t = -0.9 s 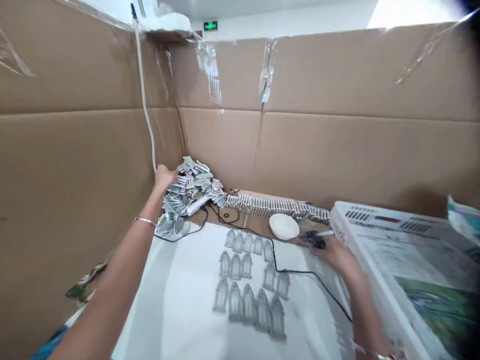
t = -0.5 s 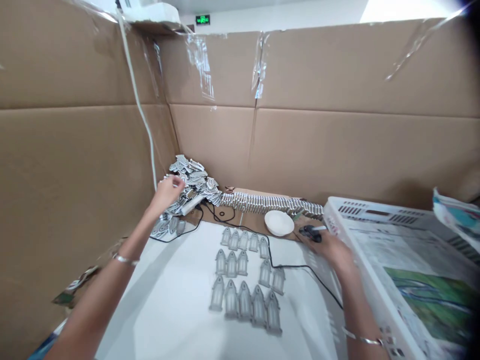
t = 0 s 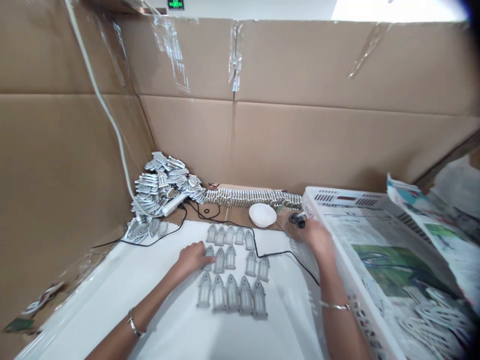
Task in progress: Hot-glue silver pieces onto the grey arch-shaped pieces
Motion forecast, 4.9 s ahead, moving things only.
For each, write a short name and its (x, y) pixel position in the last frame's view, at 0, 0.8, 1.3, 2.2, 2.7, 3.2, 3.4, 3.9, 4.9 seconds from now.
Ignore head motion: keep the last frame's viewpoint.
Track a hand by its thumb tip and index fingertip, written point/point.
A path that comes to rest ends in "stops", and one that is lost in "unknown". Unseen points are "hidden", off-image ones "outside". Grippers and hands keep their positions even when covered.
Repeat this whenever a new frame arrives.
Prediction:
black and orange hot glue gun: (299, 219) (280, 219) (280, 219) (292, 214) (277, 219) (277, 220) (289, 215) (292, 226) (287, 226)
grey arch-shaped piece: (209, 258) (252, 201) (255, 202) (248, 203) (252, 208) (253, 208) (252, 207) (175, 184) hidden
left hand: (212, 257)/(203, 256) (258, 205)/(250, 196) (259, 207)/(255, 199) (250, 200)/(243, 205) (255, 204)/(248, 209) (257, 206)/(252, 211) (253, 204)/(249, 207) (177, 182)/(174, 184) (148, 167)/(147, 169)
right hand: (298, 226)/(303, 228) (283, 221)/(285, 228) (283, 220)/(286, 229) (289, 217)/(291, 217) (280, 220)/(283, 227) (280, 219)/(286, 229) (288, 219)/(287, 219) (294, 232)/(297, 235) (289, 234)/(290, 232)

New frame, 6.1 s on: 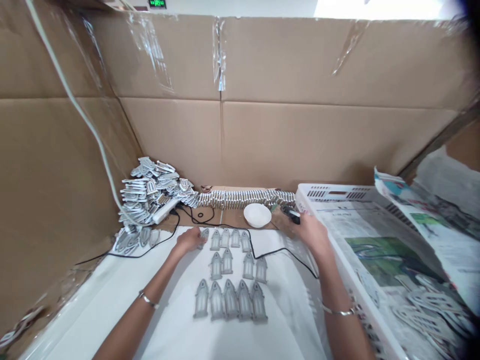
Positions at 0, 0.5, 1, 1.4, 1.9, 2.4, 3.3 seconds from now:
black and orange hot glue gun: (292, 214) (269, 219) (270, 218) (267, 219) (266, 220) (291, 218) (268, 217)
grey arch-shaped piece: (204, 237) (238, 198) (238, 197) (241, 198) (242, 199) (240, 196) (242, 206)
left hand: (208, 238)/(200, 239) (245, 205)/(237, 197) (246, 204)/(238, 197) (249, 206)/(242, 198) (250, 208)/(242, 200) (246, 204)/(236, 205) (244, 205)/(240, 211)
right hand: (289, 218)/(292, 217) (274, 222)/(271, 223) (274, 220)/(270, 221) (272, 219)/(269, 221) (272, 215)/(275, 228) (288, 220)/(297, 224) (271, 220)/(273, 227)

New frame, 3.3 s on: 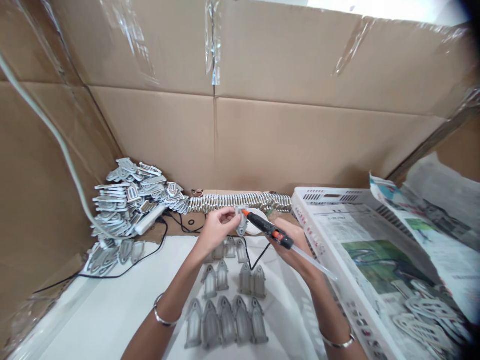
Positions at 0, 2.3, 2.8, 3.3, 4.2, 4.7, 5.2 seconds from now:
black and orange hot glue gun: (269, 229) hidden (292, 224) (284, 226) (267, 231) (290, 228) (277, 226)
grey arch-shaped piece: (219, 251) (219, 251) (209, 256) (229, 216) (244, 214) (241, 210) (244, 221)
left hand: (243, 217)/(237, 222) (177, 226)/(168, 234) (210, 253)/(201, 253) (233, 216)/(225, 210) (251, 221)/(243, 208) (243, 217)/(235, 216) (244, 216)/(241, 219)

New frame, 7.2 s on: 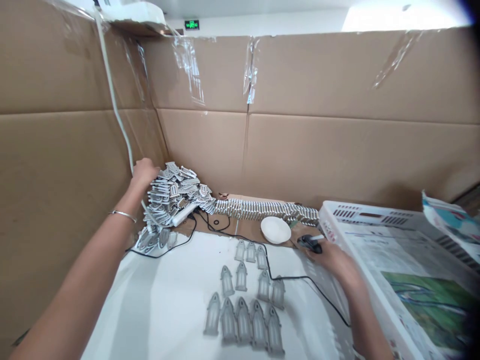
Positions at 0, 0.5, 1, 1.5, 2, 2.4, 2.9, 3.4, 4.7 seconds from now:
black and orange hot glue gun: hidden hidden hidden (291, 235) (291, 239) (300, 234) (315, 244) (294, 238) (315, 244)
grey arch-shaped piece: (227, 280) (227, 280) (230, 275) (262, 217) (267, 220) (265, 219) (261, 221) (265, 228) (196, 188)
left hand: (161, 171)/(156, 172) (217, 249)/(206, 254) (236, 272)/(228, 267) (267, 222)/(257, 214) (273, 228)/(263, 217) (270, 226)/(261, 217) (264, 219)/(257, 221) (268, 221)/(262, 223) (201, 189)/(195, 184)

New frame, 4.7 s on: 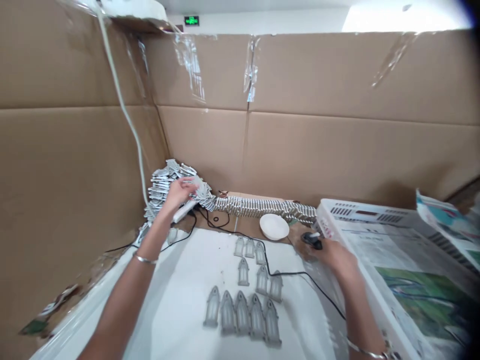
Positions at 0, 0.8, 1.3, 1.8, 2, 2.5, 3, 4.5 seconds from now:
black and orange hot glue gun: (312, 240) (311, 236) (311, 234) (310, 234) (315, 230) (301, 231) (292, 236) (309, 241)
grey arch-shaped piece: (212, 307) (212, 307) (212, 307) (214, 304) (216, 295) (260, 218) (266, 216) (265, 214)
left hand: (201, 185)/(195, 181) (163, 166)/(158, 167) (229, 272)/(219, 274) (213, 324)/(211, 298) (213, 310)/(211, 300) (266, 223)/(258, 218) (272, 223)/(265, 214) (266, 219)/(259, 220)

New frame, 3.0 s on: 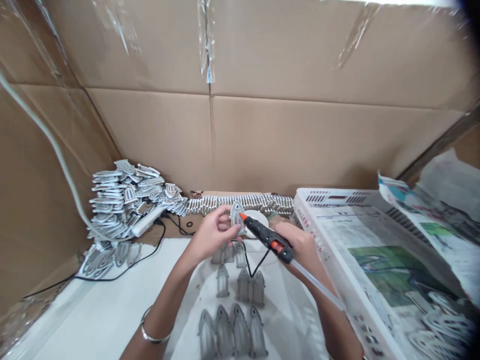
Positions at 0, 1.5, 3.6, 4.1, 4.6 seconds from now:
black and orange hot glue gun: (269, 237) (288, 235) (287, 238) (287, 239) (290, 231)
grey arch-shaped piece: (238, 218) (238, 215) (125, 170) hidden hidden
left hand: (245, 226)/(239, 216) (239, 221)/(233, 222) (126, 167)/(118, 164) (102, 160)/(88, 161) (220, 253)/(211, 258)
right hand: (272, 238)/(274, 245) (289, 238)/(295, 244) (286, 243)/(291, 245) (288, 245)/(289, 244) (289, 240)/(295, 240)

